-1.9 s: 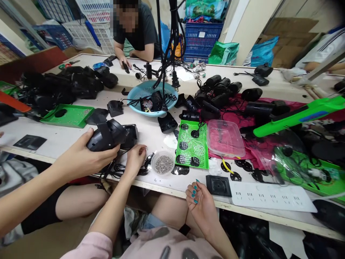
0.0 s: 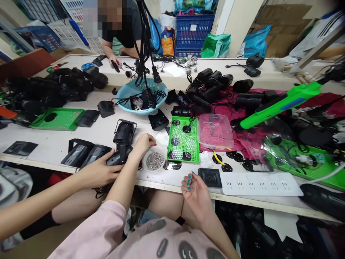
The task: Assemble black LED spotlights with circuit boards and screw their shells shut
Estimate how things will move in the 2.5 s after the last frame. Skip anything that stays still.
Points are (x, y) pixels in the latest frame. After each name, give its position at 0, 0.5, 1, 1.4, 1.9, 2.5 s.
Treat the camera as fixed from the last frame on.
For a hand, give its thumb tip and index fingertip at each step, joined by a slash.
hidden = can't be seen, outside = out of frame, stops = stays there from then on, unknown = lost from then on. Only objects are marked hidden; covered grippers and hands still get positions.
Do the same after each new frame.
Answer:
black LED spotlight with bracket: (121, 158) (121, 158) (121, 158) (121, 158) (123, 155) (108, 169)
left hand: (154, 144)/(155, 145) (159, 142)/(160, 144) (173, 178)/(177, 176) (120, 160)/(123, 156) (127, 162)/(121, 148) (113, 179)/(107, 166)
right hand: (190, 174)/(192, 177) (190, 178)/(189, 176) (174, 189)/(178, 192) (186, 146)/(182, 147) (179, 137)/(182, 135) (130, 167)/(132, 161)

